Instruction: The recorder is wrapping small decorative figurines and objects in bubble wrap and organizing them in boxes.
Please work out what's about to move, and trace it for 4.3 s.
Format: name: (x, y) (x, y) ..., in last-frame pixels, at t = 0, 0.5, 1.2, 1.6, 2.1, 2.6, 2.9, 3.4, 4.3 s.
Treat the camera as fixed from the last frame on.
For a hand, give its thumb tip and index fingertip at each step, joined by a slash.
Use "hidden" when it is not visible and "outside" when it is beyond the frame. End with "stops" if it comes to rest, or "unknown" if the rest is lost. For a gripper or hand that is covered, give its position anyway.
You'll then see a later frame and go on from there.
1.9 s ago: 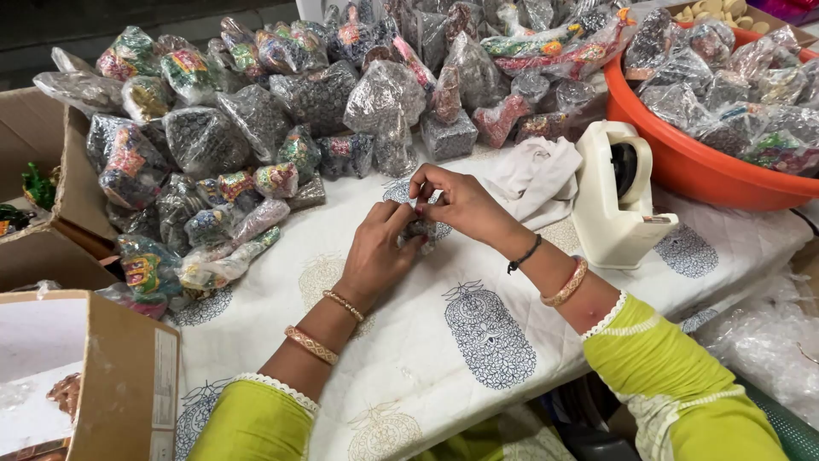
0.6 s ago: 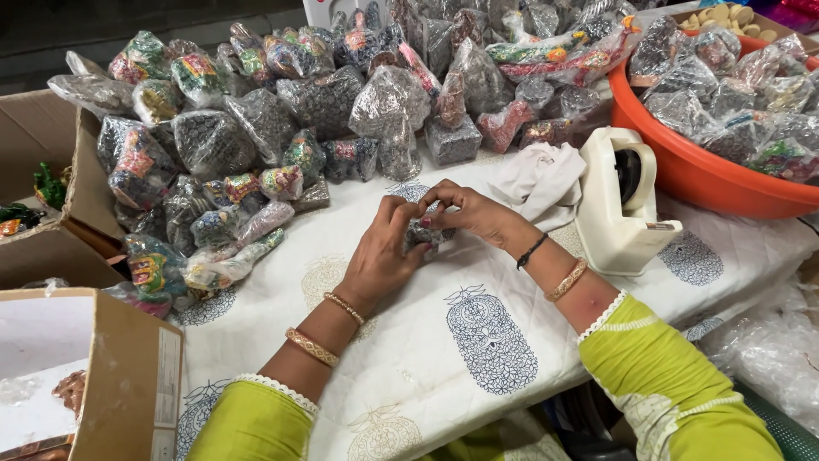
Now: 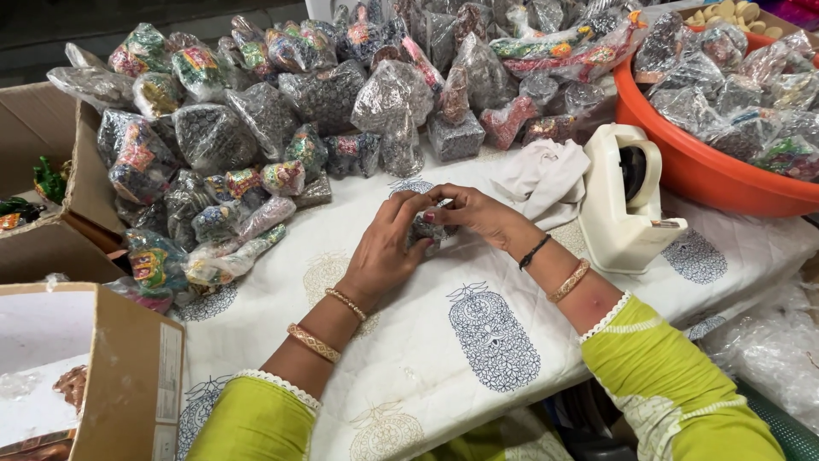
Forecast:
small dark figurine in bubble wrap: (427, 228) (429, 232) (432, 227) (420, 222) (411, 227) (408, 235) (419, 205) (410, 195) (418, 224)
left hand: (429, 247)/(428, 199) (431, 249)/(432, 198) (433, 248)/(421, 195) (424, 233)/(401, 190) (417, 222)/(391, 193) (406, 210)/(389, 195) (424, 225)/(388, 175) (417, 217)/(402, 190) (410, 230)/(408, 214)
right hand: (430, 218)/(421, 206) (427, 214)/(418, 209) (440, 195)/(432, 192) (438, 193)/(421, 192) (441, 187)/(421, 189) (422, 222)/(410, 197) (439, 191)/(439, 163) (432, 201)/(438, 180) (419, 236)/(418, 211)

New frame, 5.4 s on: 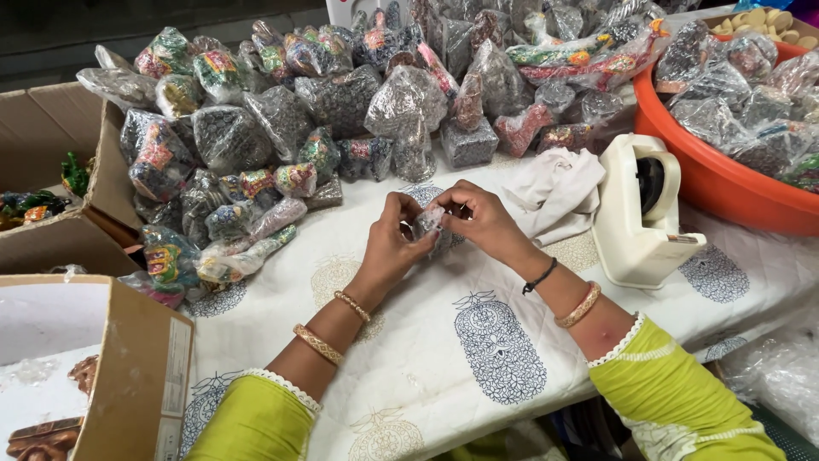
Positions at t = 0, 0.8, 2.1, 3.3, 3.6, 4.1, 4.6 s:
left hand: (437, 233)/(415, 210) (434, 237)/(418, 205) (435, 231)/(427, 211) (414, 230)/(423, 206) (417, 238)/(424, 206) (426, 238)/(423, 210) (408, 237)/(415, 194)

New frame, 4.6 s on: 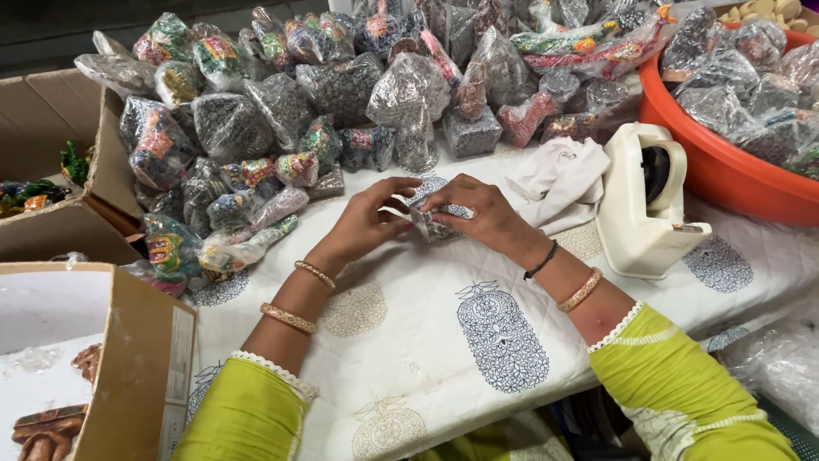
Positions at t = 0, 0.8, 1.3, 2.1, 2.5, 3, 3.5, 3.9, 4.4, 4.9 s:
left hand: (411, 226)/(418, 182) (427, 226)/(422, 194) (427, 227)/(421, 194) (430, 224)/(428, 194) (422, 221)/(422, 200) (422, 218)/(421, 201) (427, 225)/(428, 210) (425, 233)/(433, 212) (429, 235)/(433, 224) (432, 233)/(435, 217)
right hand: (434, 220)/(426, 206) (433, 226)/(432, 191) (436, 217)/(427, 198) (438, 221)/(437, 209) (437, 232)/(421, 213) (434, 236)/(438, 223) (439, 215)/(437, 194) (439, 214)/(437, 195) (442, 210)/(439, 197) (441, 214)/(439, 202)

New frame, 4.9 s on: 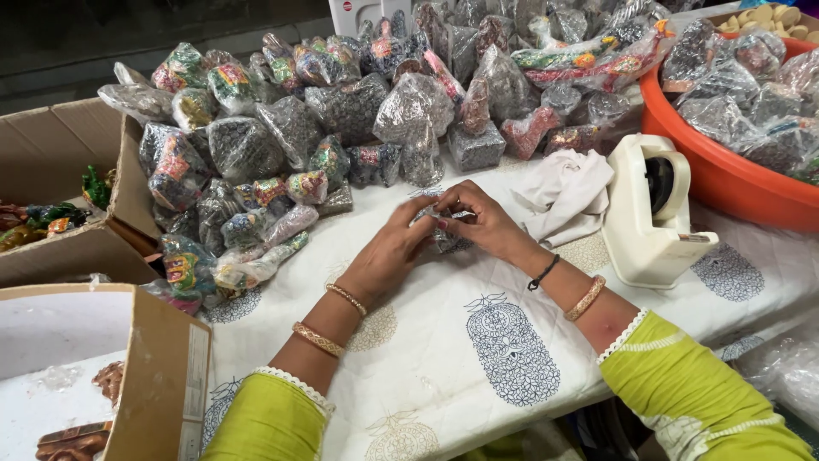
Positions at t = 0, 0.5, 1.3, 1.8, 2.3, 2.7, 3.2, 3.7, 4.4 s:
piece of clear tape: hidden hidden hidden hidden (674, 224) (684, 226) (686, 243) (674, 251) (585, 265)
right hand: (441, 224)/(439, 212) (445, 223)/(448, 195) (643, 214)/(666, 200) (692, 218)/(690, 221) (685, 222)/(695, 220) (697, 229)/(706, 229) (694, 254)/(708, 246) (677, 257)/(678, 258) (585, 264)/(585, 262)

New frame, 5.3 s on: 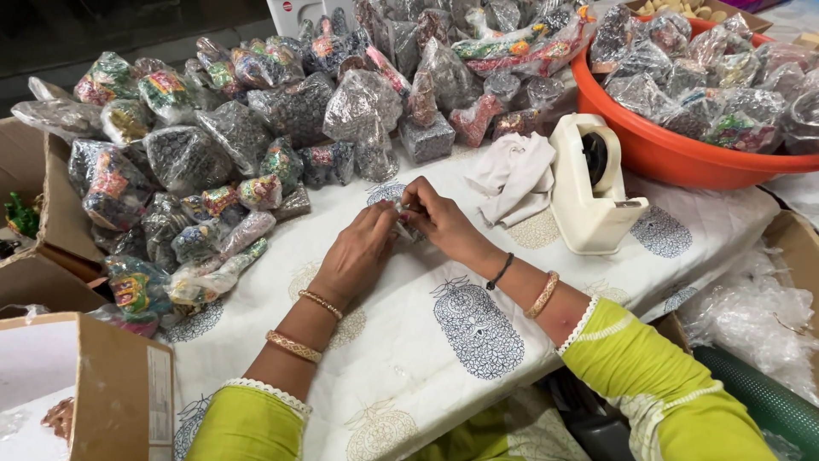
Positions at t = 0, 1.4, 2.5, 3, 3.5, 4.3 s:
left hand: (394, 238)/(395, 213) (391, 232)/(388, 211) (388, 227)/(383, 197) (385, 217)/(375, 192) (395, 222)/(388, 196) (408, 266)/(391, 215)
right hand: (407, 216)/(410, 200) (405, 223)/(397, 198) (412, 221)/(403, 199) (411, 227)/(397, 195) (409, 221)/(400, 201) (415, 242)/(402, 223)

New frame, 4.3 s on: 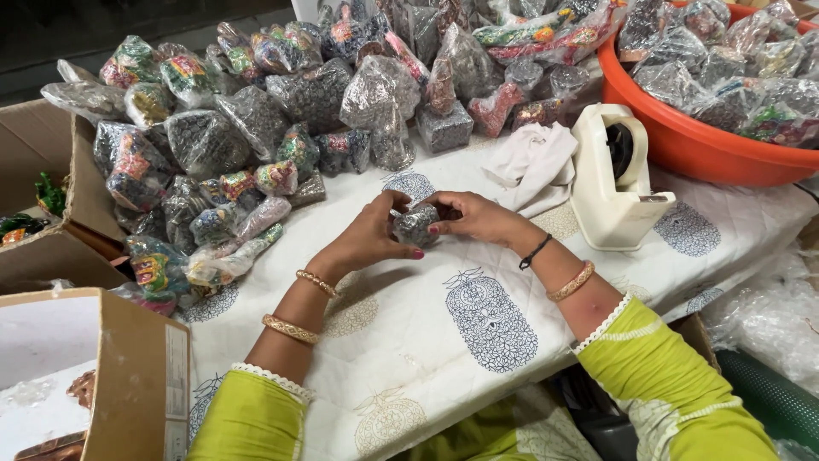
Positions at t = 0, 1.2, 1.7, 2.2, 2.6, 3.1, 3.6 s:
small dark figurine in bubble wrap: (416, 224) (376, 204) (354, 173) stops
left hand: (423, 257)/(407, 204) (380, 225)/(362, 184) (355, 190)/(339, 162) (364, 197)/(347, 159) (353, 193)/(344, 163) (357, 189)/(346, 148) (319, 107)/(314, 104)
right hand: (430, 232)/(417, 213) (420, 219)/(422, 187) (417, 237)/(417, 201) (418, 246)/(416, 209) (417, 249)/(414, 212) (419, 250)/(414, 213) (429, 240)/(434, 238)

